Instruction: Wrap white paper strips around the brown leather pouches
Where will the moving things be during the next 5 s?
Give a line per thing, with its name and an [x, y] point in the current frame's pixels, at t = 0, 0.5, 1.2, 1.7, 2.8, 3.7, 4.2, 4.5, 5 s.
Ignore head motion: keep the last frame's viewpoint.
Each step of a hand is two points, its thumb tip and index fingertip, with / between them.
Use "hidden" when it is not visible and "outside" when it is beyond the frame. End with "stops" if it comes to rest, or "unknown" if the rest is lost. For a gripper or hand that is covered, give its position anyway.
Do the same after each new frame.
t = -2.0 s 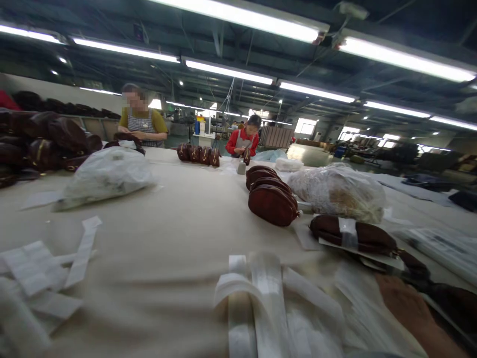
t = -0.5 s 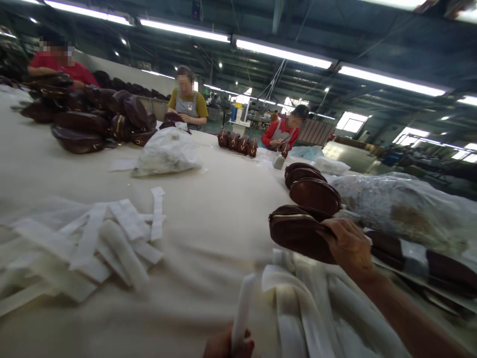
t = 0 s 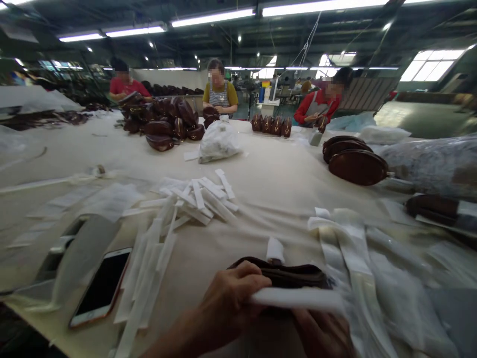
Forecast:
brown leather pouch: [279, 283] [279, 287] [284, 287] [271, 287] [269, 289] [280, 275] [277, 274] [280, 283] [267, 285]
narrow white padding strip: [294, 298] [293, 297] [293, 258] [281, 276] [281, 254] [286, 260] [287, 259] [289, 269] [279, 274]
left hand: [261, 293]/[274, 284] [256, 292]/[256, 291] [261, 304]/[261, 285] [268, 299]/[276, 279] [275, 274]/[271, 251] [280, 275]/[280, 250] [284, 272]/[281, 251] [284, 284]/[279, 267] [281, 291]/[270, 272]
right hand: [305, 304]/[288, 300] [299, 308]/[301, 279] [329, 282]/[318, 271] [301, 279]/[286, 276] [290, 263]/[282, 247] [300, 287]/[286, 260] [301, 276]/[292, 256] [303, 289]/[293, 267] [292, 297]/[284, 271]

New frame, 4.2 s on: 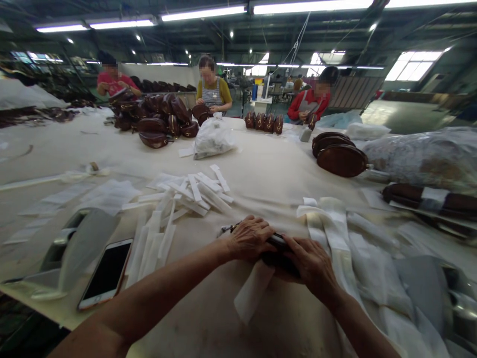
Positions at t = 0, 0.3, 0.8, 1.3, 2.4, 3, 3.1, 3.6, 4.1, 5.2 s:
brown leather pouch: [270, 254] [274, 260] [259, 264] [272, 268] [271, 266] stops
narrow white padding strip: [277, 238] [279, 245] [270, 250] [286, 260] [285, 261] [284, 260] [284, 260] [285, 261] [285, 261] [287, 251]
wide white paper strip: hidden hidden hidden hidden [345, 247] [345, 247] [339, 240] [341, 239] [312, 218] [233, 247]
left hand: [275, 249]/[272, 233] [275, 258]/[270, 245] [272, 264]/[263, 250] [271, 270]/[271, 252] [267, 264]/[273, 250] [268, 263]/[273, 250] [270, 264]/[273, 250] [269, 263]/[273, 250] [271, 266]/[272, 251] [260, 257]/[274, 238]
right hand: [289, 250]/[282, 235] [290, 259]/[282, 243] [281, 267]/[275, 246] [333, 239]/[332, 238] [360, 250]/[365, 255] [344, 240]/[351, 249] [340, 241]/[347, 249] [349, 240]/[352, 246] [344, 225]/[337, 224] [281, 272]/[270, 247]

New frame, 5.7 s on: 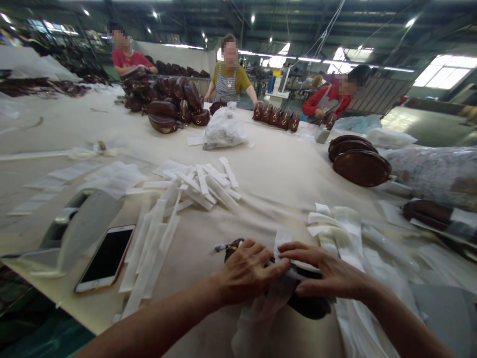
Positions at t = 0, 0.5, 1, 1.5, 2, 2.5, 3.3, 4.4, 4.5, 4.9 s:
brown leather pouch: [280, 281] [277, 280] [277, 278] [285, 279] [285, 281] [286, 288] [270, 278] [264, 282] [264, 280] [264, 278]
narrow white padding strip: [302, 266] [305, 271] [307, 276] [310, 282] [312, 287] [293, 231] hidden hidden hidden hidden
wide white paper strip: [278, 283] [283, 277] [286, 278] [301, 263] [300, 256] [287, 319] [273, 291] [269, 283] stops
left hand: [277, 272]/[288, 261] [281, 276]/[283, 257] [286, 283]/[291, 257] [293, 285]/[288, 263] [284, 283]/[287, 267] [275, 255]/[272, 243] [276, 256]/[265, 249] [261, 267]/[267, 254] [263, 274]/[267, 266] [270, 284]/[269, 269]
right hand: [294, 292]/[277, 262] [286, 283]/[277, 271] [292, 286]/[274, 264] [298, 262]/[283, 252] [285, 255]/[276, 253] [276, 281]/[273, 269] [293, 315]/[291, 314] [281, 270]/[271, 258] [281, 271]/[271, 258] [284, 273]/[274, 263]

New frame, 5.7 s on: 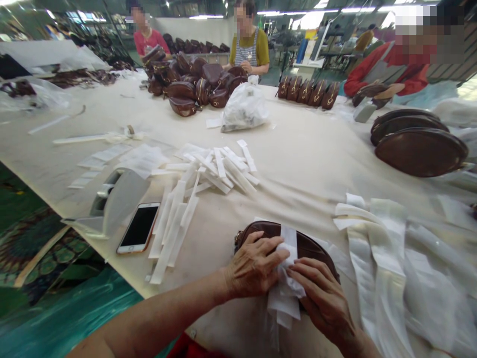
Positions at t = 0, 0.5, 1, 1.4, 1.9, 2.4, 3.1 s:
wide white paper strip: [287, 273] [285, 274] [285, 271] [285, 267] [285, 263] [285, 267] [283, 267]
left hand: [280, 271]/[288, 255] [271, 283]/[280, 278] [272, 289]/[280, 281] [272, 285]/[279, 279] [272, 278]/[280, 273] [272, 283]/[278, 277] [261, 282]/[277, 280]
right hand: [300, 288]/[287, 276] [298, 305]/[282, 278] [299, 300]/[282, 278] [303, 298]/[280, 276] [327, 306]/[285, 271] [306, 298]/[285, 279] [297, 299]/[278, 282]

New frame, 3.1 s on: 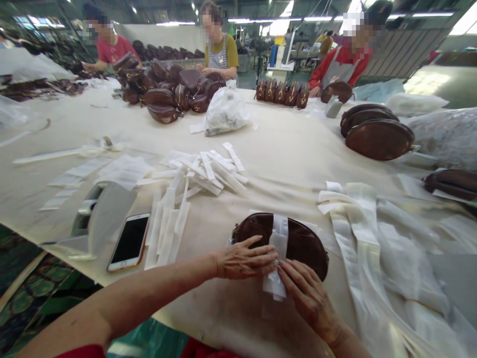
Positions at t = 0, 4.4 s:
left hand: [259, 272]/[273, 268] [270, 277]/[278, 270]
right hand: [293, 281]/[275, 269] [283, 282]/[281, 296]

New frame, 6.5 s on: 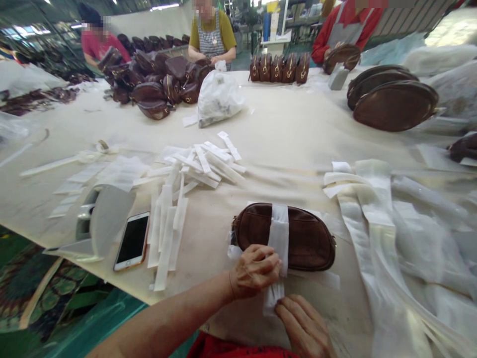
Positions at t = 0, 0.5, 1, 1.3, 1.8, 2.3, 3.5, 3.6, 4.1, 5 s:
wide white paper strip: [278, 249] [278, 239] [279, 235] [279, 233] [279, 231] [280, 229] [285, 235] [284, 235] [284, 236] [279, 232]
left hand: [277, 274]/[282, 268] [275, 273]/[279, 271] [270, 273]/[272, 275] [269, 276]/[273, 273] [274, 273]/[281, 268] [276, 273]/[280, 267] [270, 267]/[289, 272] [269, 266]/[291, 270] [269, 267]/[291, 269] [275, 270]/[280, 266]
right hand: [291, 317]/[272, 311] [299, 286]/[274, 278] [290, 262]/[279, 261] [290, 257]/[282, 259] [285, 254]/[281, 259] [282, 246]/[283, 257] outside outside outside [289, 244]/[288, 253]

